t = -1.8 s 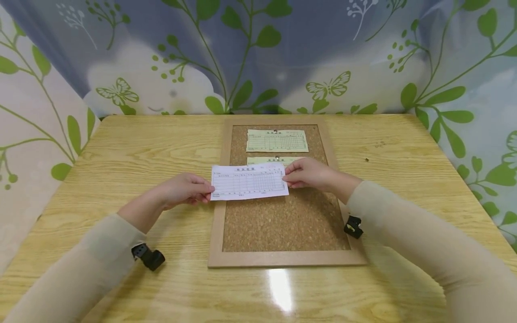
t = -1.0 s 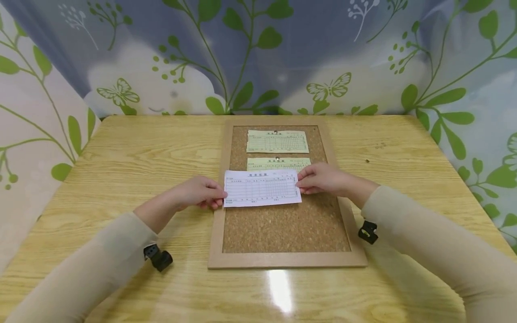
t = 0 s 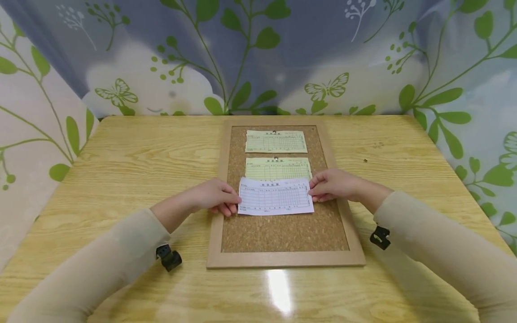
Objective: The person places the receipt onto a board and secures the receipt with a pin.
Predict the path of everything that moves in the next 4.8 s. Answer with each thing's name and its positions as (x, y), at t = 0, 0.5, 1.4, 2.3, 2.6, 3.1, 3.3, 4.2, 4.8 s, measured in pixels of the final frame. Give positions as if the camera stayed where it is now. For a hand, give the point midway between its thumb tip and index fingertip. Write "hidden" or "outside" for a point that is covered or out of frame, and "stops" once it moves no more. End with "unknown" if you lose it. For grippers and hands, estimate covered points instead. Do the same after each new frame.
white paper receipt: (275, 196) (280, 201) (284, 208) stops
left hand: (241, 203) (245, 208) (265, 224) (263, 228) stops
right hand: (307, 192) (312, 197) (310, 198) (307, 213) (314, 195) (322, 190) (329, 184) (362, 160) (358, 157)

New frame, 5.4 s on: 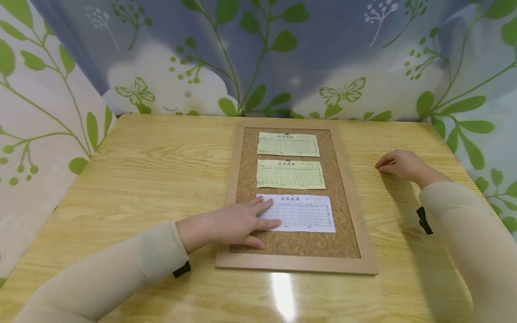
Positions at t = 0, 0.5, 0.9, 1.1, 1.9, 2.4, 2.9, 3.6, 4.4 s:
small metal thumbtack: hidden hidden hidden hidden (378, 169) (374, 172) (371, 175) (360, 179) (346, 183)
right hand: (371, 167) (372, 170) (375, 170) (374, 171) (375, 170) (371, 171) (366, 173) (355, 177) (342, 182)

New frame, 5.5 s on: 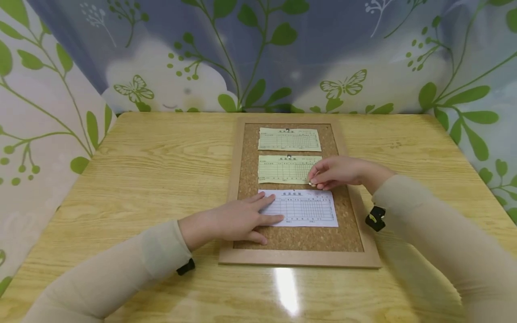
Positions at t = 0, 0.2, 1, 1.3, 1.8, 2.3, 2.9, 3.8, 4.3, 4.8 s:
small metal thumbtack: (311, 184) (306, 184) (295, 188) stops
right hand: (309, 182) (304, 183) (294, 184) stops

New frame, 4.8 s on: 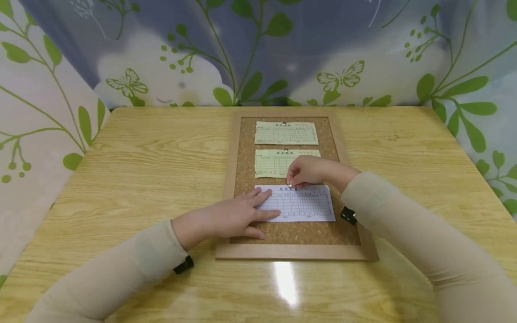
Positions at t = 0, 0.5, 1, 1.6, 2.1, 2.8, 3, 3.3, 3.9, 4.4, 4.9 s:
right hand: (289, 183) (289, 183) (291, 183) (288, 196) (287, 199) (288, 200) (288, 200) (290, 201) (291, 202) (301, 199) (314, 202)

